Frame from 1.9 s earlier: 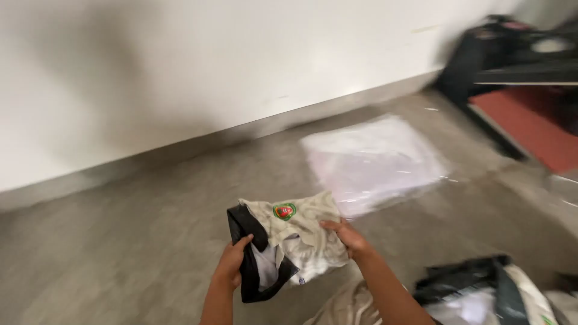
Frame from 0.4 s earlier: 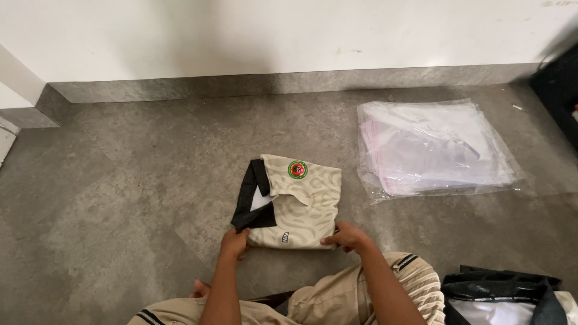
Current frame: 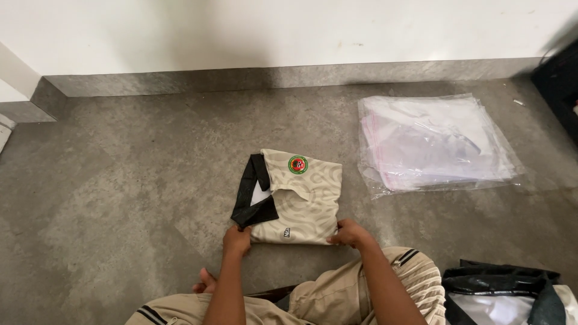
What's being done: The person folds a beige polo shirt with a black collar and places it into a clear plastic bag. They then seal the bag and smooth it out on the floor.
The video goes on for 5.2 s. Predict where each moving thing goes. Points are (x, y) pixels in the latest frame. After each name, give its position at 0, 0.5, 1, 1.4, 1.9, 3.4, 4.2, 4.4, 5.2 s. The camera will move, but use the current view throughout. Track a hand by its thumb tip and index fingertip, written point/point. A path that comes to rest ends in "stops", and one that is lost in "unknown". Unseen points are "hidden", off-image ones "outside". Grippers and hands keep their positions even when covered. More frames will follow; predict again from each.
beige polo shirt with black collar: (289, 199) (288, 198) (290, 197) (290, 198) (283, 197) (282, 193) (286, 202) (292, 216) (293, 215)
left hand: (250, 227)/(243, 232) (251, 226)/(247, 234) (252, 224)/(249, 234) (267, 226)/(259, 241) (262, 224)/(250, 235) (261, 240)/(250, 241) (255, 230)/(246, 235) (257, 240)/(248, 243) (249, 211)/(242, 214)
right hand: (328, 240)/(334, 230) (330, 249)/(334, 237) (329, 241)/(338, 240) (326, 224)/(335, 226) (326, 214)/(326, 211) (341, 212)/(343, 210) (333, 220)/(338, 219) (340, 233)/(349, 236) (334, 199)/(337, 194)

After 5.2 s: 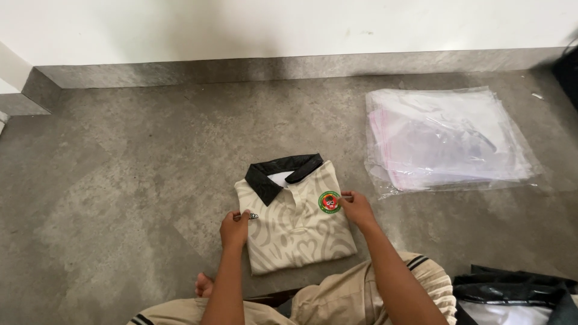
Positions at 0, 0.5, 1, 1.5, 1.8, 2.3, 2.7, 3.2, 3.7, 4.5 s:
left hand: (249, 212)/(241, 214) (266, 190)/(264, 176) (288, 202)/(288, 190) (285, 206)/(288, 193) (284, 207)/(289, 191) (293, 205)/(291, 204) (297, 212)/(289, 215) (292, 208)/(286, 206) (266, 239)/(252, 240) (255, 263)/(243, 253)
right hand: (337, 200)/(341, 195) (315, 181)/(314, 160) (303, 192)/(303, 190) (297, 200)/(297, 192) (298, 201)/(297, 192) (297, 202)/(291, 196) (294, 203)/(289, 192) (312, 186)/(309, 177) (326, 226)/(335, 221) (333, 234)/(345, 223)

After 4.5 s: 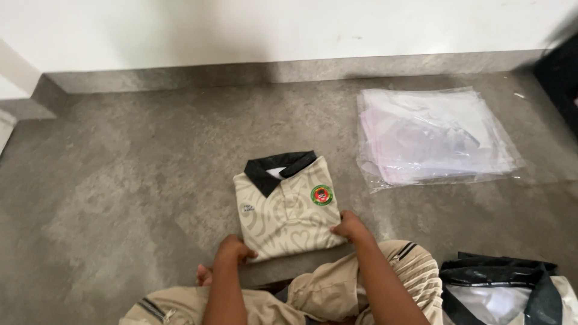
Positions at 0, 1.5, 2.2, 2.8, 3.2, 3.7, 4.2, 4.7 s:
clear plastic bag: hidden (431, 126) (439, 131) (402, 142) (324, 145) (239, 184) (218, 201) (221, 193)
left hand: (254, 256)/(242, 247) (363, 170)/(372, 165) (384, 169)/(384, 172) (345, 164)/(345, 162) (272, 177)/(271, 177) (189, 213)/(196, 216) (219, 211)/(195, 203) (253, 238)/(256, 211)
right hand: (327, 228)/(339, 218) (421, 168)/(418, 172) (416, 166)/(414, 167) (426, 180)/(421, 181) (360, 175)/(357, 171) (317, 197)/(312, 200) (290, 233)/(288, 229) (328, 205)/(337, 195)

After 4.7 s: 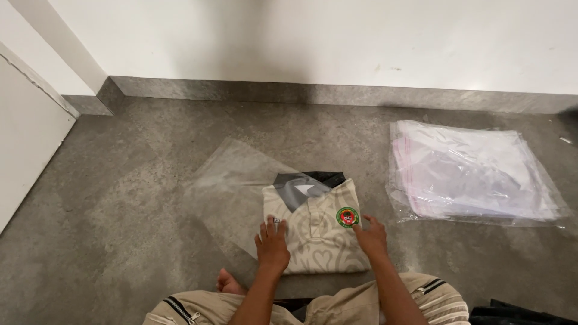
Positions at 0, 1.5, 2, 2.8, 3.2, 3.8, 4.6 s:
beige polo shirt with black collar: (314, 226) (317, 225) (324, 223) (332, 219) stops
clear plastic bag: (253, 199) (223, 204) (210, 209) (200, 209) (195, 221) stops
left hand: (277, 248)/(283, 222) (257, 232)/(237, 216) (250, 226)/(231, 223) (249, 232)/(231, 227) (280, 231)/(268, 235) (289, 237)/(278, 230) (297, 227)/(290, 219)
right hand: (355, 226)/(364, 217) (356, 224)/(362, 224) (364, 224)/(368, 225) (365, 227)/(371, 231) (349, 232)/(363, 239) (353, 237)/(361, 235) (347, 237)/(353, 237)

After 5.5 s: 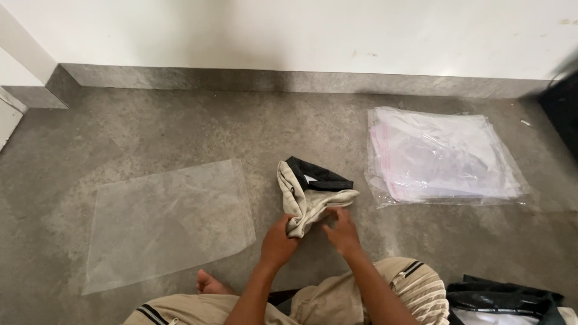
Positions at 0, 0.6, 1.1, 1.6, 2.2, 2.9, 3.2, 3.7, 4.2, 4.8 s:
beige polo shirt with black collar: (312, 195) (305, 208) (310, 213) (319, 214) (321, 213) (317, 214) (319, 212) (313, 213) (305, 213) (294, 212)
clear plastic bag: (169, 224) (169, 224) (169, 224) (169, 221) (184, 208) (201, 211) (215, 208) (214, 199) (215, 188) (230, 190)
left hand: (298, 235)/(300, 221) (268, 233)/(281, 222) (265, 223)/(262, 205) (244, 229)/(243, 227) (233, 218)/(238, 219) (262, 216)/(263, 216) (272, 210)/(272, 209) (296, 219)/(295, 216) (280, 212)/(282, 212) (308, 224)/(307, 224)
right hand: (324, 226)/(327, 210) (308, 234)/(287, 205) (315, 222)/(310, 214) (325, 217)/(321, 207) (327, 215)/(322, 205) (321, 217)/(317, 208) (316, 221)/(310, 211) (306, 218)/(304, 208) (305, 215)/(300, 203) (290, 208)/(296, 203)

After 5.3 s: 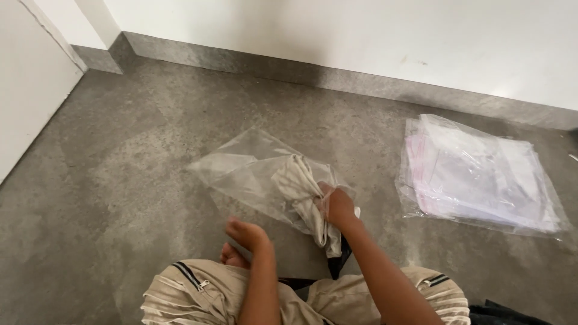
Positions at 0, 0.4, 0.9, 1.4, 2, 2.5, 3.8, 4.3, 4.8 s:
beige polo shirt with black collar: (312, 206) (299, 203) (292, 201) (287, 192) (297, 198) (300, 200) (286, 196) (283, 203) (283, 204)
clear plastic bag: (271, 181) (266, 176) (265, 172) (258, 172) (282, 171) (299, 193) (287, 187) (287, 191) (289, 193)
left hand: (231, 220)/(235, 219) (280, 211)/(287, 213) (259, 210)/(245, 210) (323, 213)/(326, 200) (268, 196)/(255, 185) (288, 215)/(301, 218) (335, 234)/(337, 230) stops
right hand: (309, 200)/(314, 189) (291, 194)/(298, 187) (291, 187)/(301, 183) (294, 212)/(284, 202) (290, 187)/(305, 175) (295, 182)/(305, 174) (309, 182)/(304, 171) (298, 207)/(278, 202) (308, 207)/(283, 205)

